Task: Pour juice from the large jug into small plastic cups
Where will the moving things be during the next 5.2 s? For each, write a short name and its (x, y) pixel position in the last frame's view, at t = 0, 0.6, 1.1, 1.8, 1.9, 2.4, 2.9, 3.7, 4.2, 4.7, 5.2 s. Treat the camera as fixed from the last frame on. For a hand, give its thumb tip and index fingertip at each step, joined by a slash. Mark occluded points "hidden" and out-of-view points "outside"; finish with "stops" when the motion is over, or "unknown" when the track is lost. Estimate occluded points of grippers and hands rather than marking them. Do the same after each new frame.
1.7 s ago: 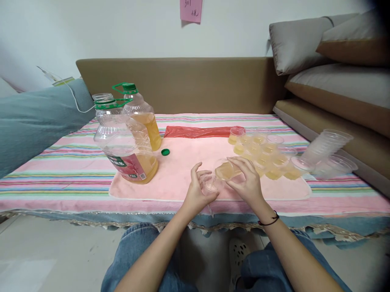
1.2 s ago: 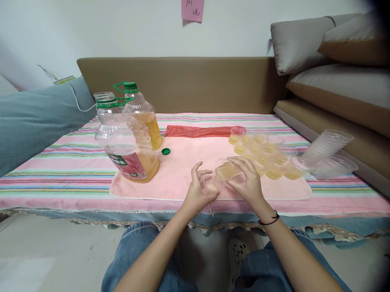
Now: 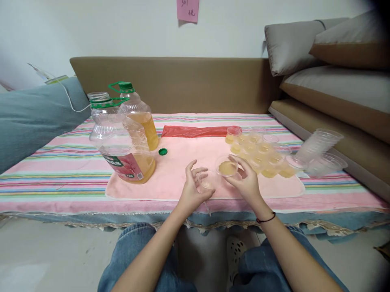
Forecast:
small clear plastic cup: (205, 186) (207, 185) (207, 184) (206, 185) (205, 181) (178, 170) (183, 170) (188, 169) stops
small clear plastic cup of juice: (233, 135) (233, 135) (233, 135) (233, 135) (233, 135) (233, 135) (233, 135) (233, 135) (233, 135) (232, 131) (223, 128)
left hand: (215, 191)/(197, 163) (217, 192)/(199, 163) (217, 192)/(199, 163) (217, 191)/(199, 163) (215, 190)/(197, 162) (185, 166)/(164, 151) (190, 171)/(172, 153) (197, 172)/(177, 152) (222, 142)/(220, 137) (230, 139)/(231, 128) (225, 130)/(221, 123)
right hand: (224, 173)/(229, 157) (229, 176)/(225, 159) (228, 176)/(224, 159) (225, 175)/(225, 158) (223, 173)/(230, 157) (223, 173)/(230, 162) (229, 183)/(232, 165) (240, 184)/(236, 167) (224, 177)/(229, 162) (219, 178)/(227, 163) (220, 175)/(227, 160)

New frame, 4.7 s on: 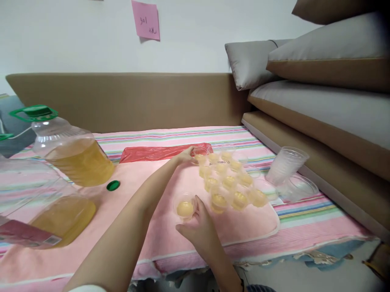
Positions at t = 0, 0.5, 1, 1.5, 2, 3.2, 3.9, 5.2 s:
small clear plastic cup of juice: (200, 154) (188, 153) (107, 184) (94, 217) (105, 215) (112, 216) (110, 218) (168, 153)
left hand: (199, 163)/(201, 150) (191, 155)/(188, 145) (123, 188)/(114, 170) (109, 218)/(100, 197) (112, 220)/(107, 199) (114, 222)/(108, 193) (112, 223)/(103, 191) (173, 156)/(161, 141)
right hand: (178, 225)/(194, 196) (180, 221)/(193, 193) (184, 221)/(198, 193) (187, 224)/(201, 197) (186, 224)/(201, 197) (185, 227)/(200, 198) stops

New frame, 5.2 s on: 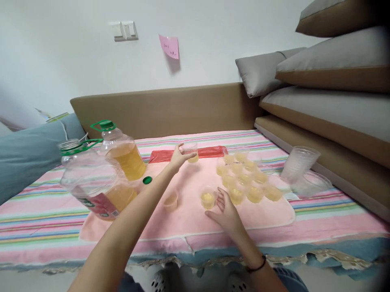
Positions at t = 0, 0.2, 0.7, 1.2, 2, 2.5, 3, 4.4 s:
small clear plastic cup of juice: (191, 152) (207, 151) (215, 153) (215, 154) (217, 156) stops
left hand: (196, 154)/(184, 143) (212, 153)/(202, 142) (218, 160)/(210, 146) (220, 160)/(210, 147) (212, 155)/(210, 144) unknown
right hand: (206, 210)/(216, 189) (205, 213)/(213, 189) (208, 216)/(216, 189) (207, 217)/(214, 189) (207, 215)/(214, 188) (205, 212)/(216, 187) (207, 215)/(218, 189) outside

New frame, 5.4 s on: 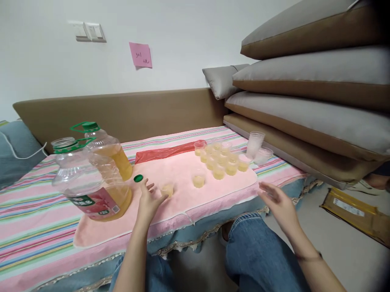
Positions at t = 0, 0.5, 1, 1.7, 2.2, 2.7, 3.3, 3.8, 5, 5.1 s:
small clear plastic cup: (167, 190) (167, 191) (170, 191) (184, 203) (188, 204) (188, 205) (189, 205) (180, 198) (176, 181) (176, 175)
small clear plastic cup of juice: (244, 163) (243, 165) (250, 166) (213, 184) (202, 188) (200, 189) (204, 185) (237, 168) (244, 163) (244, 163)
left hand: (168, 193)/(150, 179) (171, 192)/(155, 181) (171, 187)/(160, 180) (193, 202)/(185, 186) (199, 213)/(192, 192) (200, 214)/(192, 192) (197, 209)/(188, 191) (185, 197)/(175, 185) (178, 176)/(167, 172) (179, 171)/(169, 167)
right hand: (258, 193)/(260, 186) (239, 167)/(247, 161) (247, 165)/(255, 160) (208, 191)/(212, 174) (208, 193)/(204, 178) (210, 192)/(203, 177) (205, 192)/(207, 175) (232, 171)/(237, 162) (251, 166)/(261, 157) (262, 160)/(274, 151)

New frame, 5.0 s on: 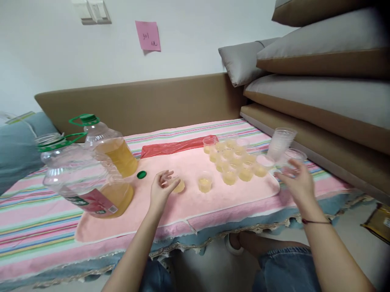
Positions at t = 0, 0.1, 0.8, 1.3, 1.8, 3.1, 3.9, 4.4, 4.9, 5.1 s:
small clear plastic cup of juice: (205, 183) (205, 183) (205, 183) (205, 183) (205, 183) (202, 159) stops
small clear plastic cup: (177, 185) (177, 177) (193, 149) stops
short stack of clear plastic cups: (292, 159) (292, 159) (292, 159) (292, 159) (292, 159) (292, 159) (292, 159) (311, 156) (230, 173) (207, 194)
left hand: (179, 179)/(168, 172) (181, 172)/(171, 166) (200, 150)/(189, 144) (204, 148)/(188, 141) (195, 156)/(188, 153) (207, 161)/(198, 155) (322, 270)/(348, 289) unknown
right hand: (272, 172)/(286, 161) (289, 168)/(308, 157) (237, 188)/(227, 181) (231, 185)/(221, 177) (238, 176)/(237, 166) (230, 174)/(233, 162) (281, 164)/(300, 159) (297, 160)/(321, 160) (228, 188)/(231, 169) (213, 206)/(210, 187)

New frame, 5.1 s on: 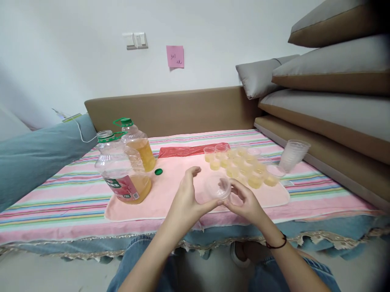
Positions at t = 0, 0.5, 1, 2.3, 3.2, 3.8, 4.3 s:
short stack of clear plastic cups: (218, 187) (255, 170) (305, 177) (298, 171) (298, 171) hidden hidden
empty small clear plastic cup: (213, 188) (196, 170) (207, 187) stops
left hand: (222, 201)/(204, 170) (199, 174)/(180, 156) (215, 190)/(203, 170) (209, 160)/(206, 153) (214, 169)/(208, 160) (215, 165)/(209, 159) (204, 162)/(202, 161)
right hand: (222, 200)/(221, 184) (258, 181)/(261, 168) (298, 174)/(313, 174) (298, 182)/(337, 179) (291, 176)/(318, 173) (289, 176)/(318, 172) (284, 174)/(311, 167)

